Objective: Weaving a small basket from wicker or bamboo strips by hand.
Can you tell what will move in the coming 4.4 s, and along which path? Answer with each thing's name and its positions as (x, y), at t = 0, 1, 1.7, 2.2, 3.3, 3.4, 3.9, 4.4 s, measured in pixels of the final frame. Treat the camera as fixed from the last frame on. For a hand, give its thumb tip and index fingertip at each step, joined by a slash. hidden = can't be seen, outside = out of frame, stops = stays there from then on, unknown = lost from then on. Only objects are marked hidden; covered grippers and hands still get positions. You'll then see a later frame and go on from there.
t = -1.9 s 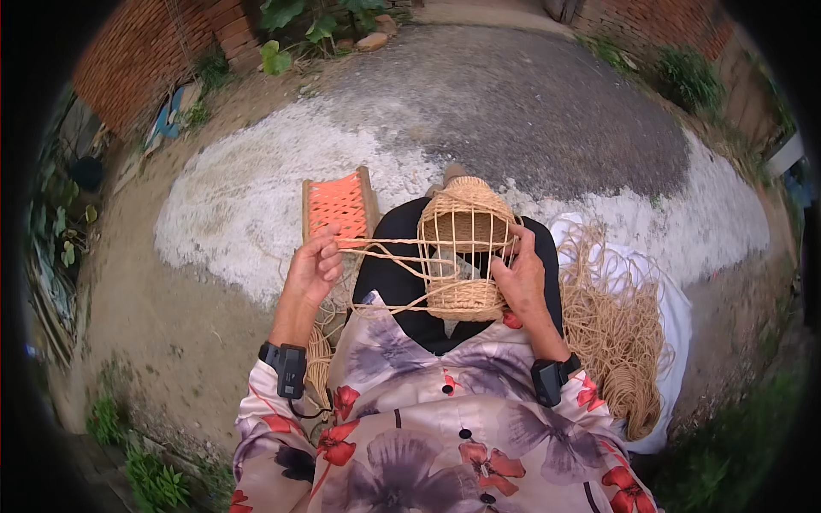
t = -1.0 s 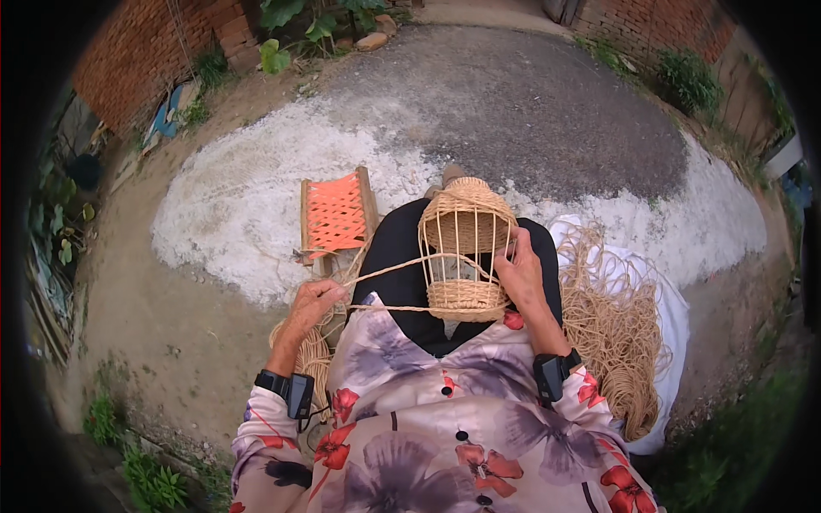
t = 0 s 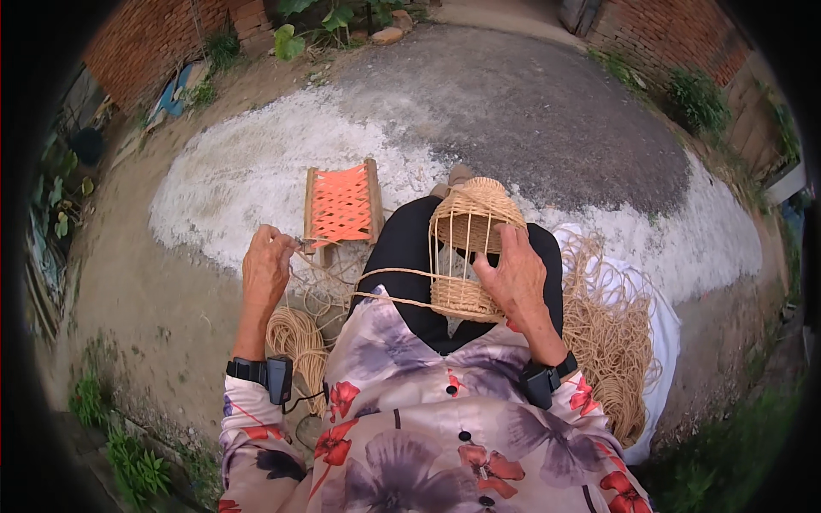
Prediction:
long tan weaving strand: (362, 276) (448, 283) (466, 267) (464, 268) (387, 248) (357, 252) (388, 284) (390, 264)
left hand: (289, 247)/(291, 241) (466, 239)/(462, 234) (467, 244)/(465, 235) (454, 250)/(451, 251) (324, 225)/(331, 213) (255, 235)/(261, 225) (354, 263)/(352, 247) (352, 267)/(349, 263)
right hand: (482, 255)/(501, 233) (506, 261)/(517, 259) (511, 261)/(520, 261) (519, 261)/(526, 262) (507, 256)/(525, 248) (508, 256)/(525, 248) (506, 256)/(522, 247) (501, 258)/(519, 250)

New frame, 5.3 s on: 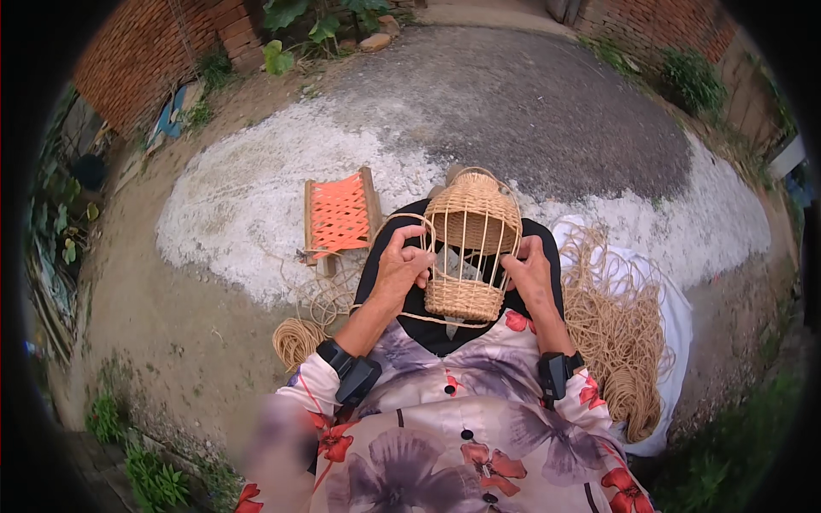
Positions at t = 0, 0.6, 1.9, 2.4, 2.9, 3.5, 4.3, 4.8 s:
long tan weaving strand: (413, 218) (431, 248) (407, 239) (464, 238) (467, 233) (408, 268) (394, 271) (433, 275)
left hand: (431, 257)/(427, 237) (409, 249)/(421, 253) (379, 240)/(390, 238) (454, 240)/(446, 239) (450, 239)/(455, 235) (389, 260)/(398, 251) (360, 264)/(368, 267) (422, 285)/(424, 276)
right hand: (506, 257)/(518, 249) (513, 252)/(515, 247) (478, 268)/(509, 237) (485, 264)/(502, 244) (489, 264)/(504, 246) (485, 264)/(499, 248) stops

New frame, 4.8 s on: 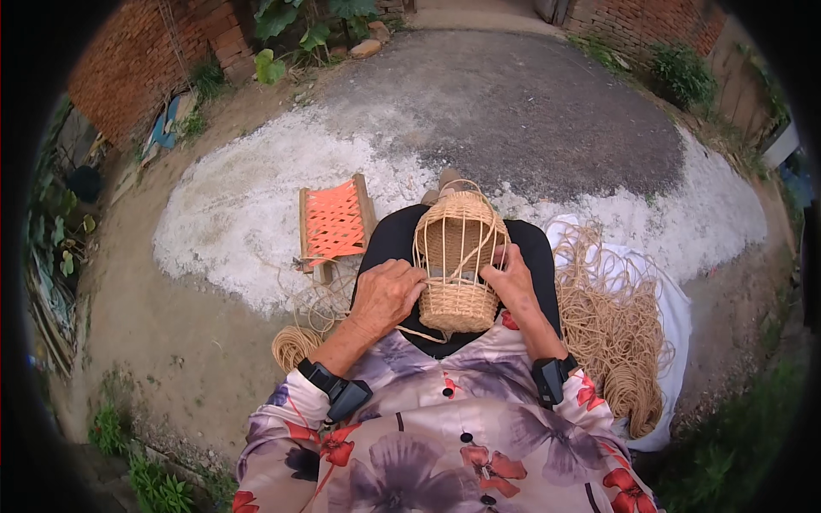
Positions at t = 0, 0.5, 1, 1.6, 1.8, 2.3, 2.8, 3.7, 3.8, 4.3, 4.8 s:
long tan weaving strand: (430, 278) (385, 235) (360, 243) (421, 280) (422, 290) (389, 285) (409, 229) (441, 250) (441, 245) (426, 243) (421, 238)
left hand: (420, 288)/(421, 279) (345, 260)/(342, 240) (272, 266)/(278, 269) (411, 288)/(409, 273) (415, 293)/(411, 292) (407, 291)/(411, 298) (434, 258)/(434, 259) (429, 271)/(440, 269) (437, 264)/(448, 265) (406, 255)/(418, 263) (414, 250)/(419, 255)
right hand: (484, 268)/(497, 255) (487, 269)/(500, 254) (487, 268)/(500, 256) (486, 258)/(513, 235) (473, 260)/(505, 229) (488, 266)/(512, 237) (489, 268)/(509, 245) (504, 265)/(508, 248) (504, 262)/(507, 243) (500, 280)/(482, 268) (489, 253)/(497, 228)

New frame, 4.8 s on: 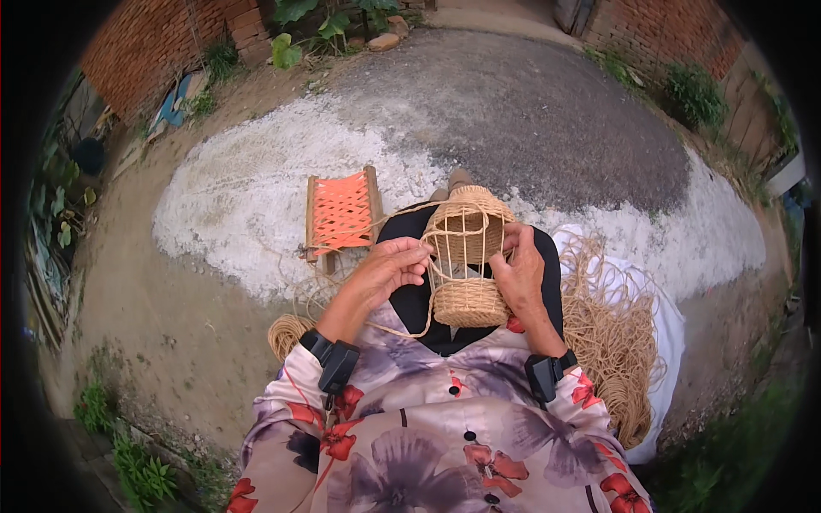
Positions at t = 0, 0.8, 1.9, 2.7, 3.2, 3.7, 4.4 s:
long tan weaving strand: (434, 236) (466, 233) (474, 240) (420, 241) (400, 270) (413, 254) (433, 230)
left hand: (426, 248)/(430, 253) (455, 246)/(455, 238) (464, 247)/(462, 235) (401, 248)/(398, 223) (373, 270)/(373, 260) (425, 258)/(429, 259) (456, 258)/(455, 253)

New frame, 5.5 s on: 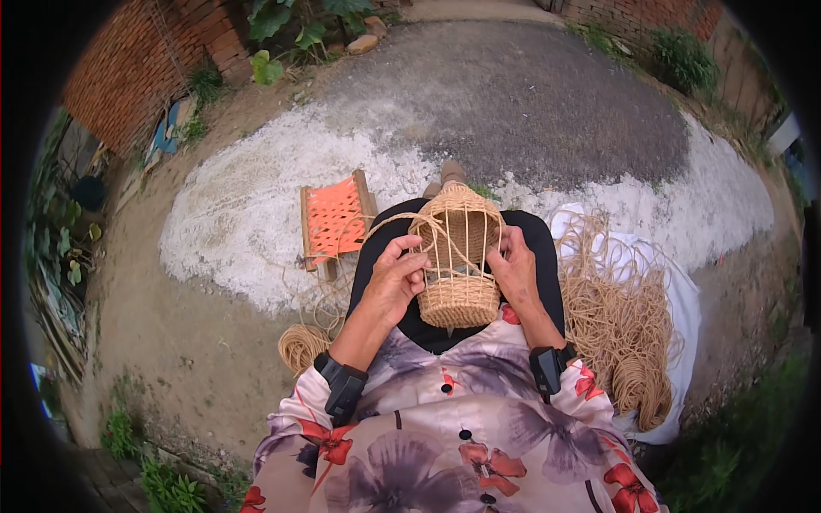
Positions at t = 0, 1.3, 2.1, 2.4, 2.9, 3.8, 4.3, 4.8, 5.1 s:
long tan weaving strand: (423, 226) (444, 248) (363, 269) (414, 256) (346, 267) (371, 299) (435, 229) (435, 236) (450, 242)
left hand: (424, 253)/(424, 244) (437, 247)/(441, 250) (302, 284)/(293, 277) (397, 262)/(395, 247) (250, 294)/(248, 296) (244, 302)/(250, 301) (441, 256)/(436, 252) (426, 251)/(424, 243) (438, 257)/(440, 256)
right hand: (491, 251)/(499, 234) (496, 248)/(493, 240) (494, 251)/(494, 243) (498, 249)/(498, 242) (493, 248)/(494, 241) (452, 242)/(456, 232) (485, 246)/(484, 245) (505, 248)/(503, 247) (504, 249)/(503, 248)

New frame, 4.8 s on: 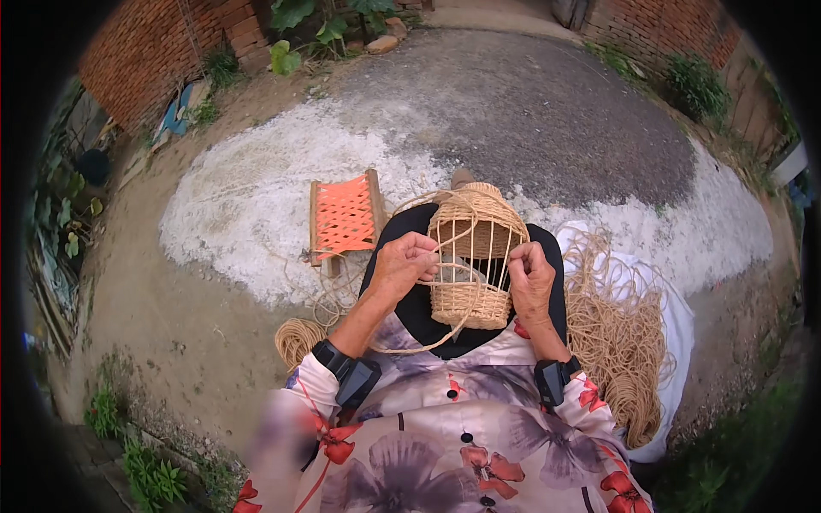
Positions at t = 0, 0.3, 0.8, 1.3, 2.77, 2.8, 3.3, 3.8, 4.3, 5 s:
long tan weaving strand: (449, 241) (463, 248) (481, 242) (327, 241) (385, 242) (381, 240) (409, 222) (461, 231) (455, 236) (467, 237)
left hand: (439, 255)/(437, 247) (451, 262)/(451, 261) (463, 255)/(466, 245) (218, 252)/(220, 243) (344, 259)/(341, 271) (335, 265)/(334, 274) (426, 248)/(427, 250) (445, 256)/(447, 243) (436, 261)/(436, 253) (449, 254)/(461, 240)
right hand: (515, 258)/(514, 257) (514, 259)/(513, 259) (504, 258)/(507, 243) (502, 262)/(501, 249) (502, 266)/(504, 259) (503, 266)/(504, 260) (502, 255)/(514, 240) (480, 253)/(493, 231) (495, 257)/(507, 246) (486, 246)/(509, 226)

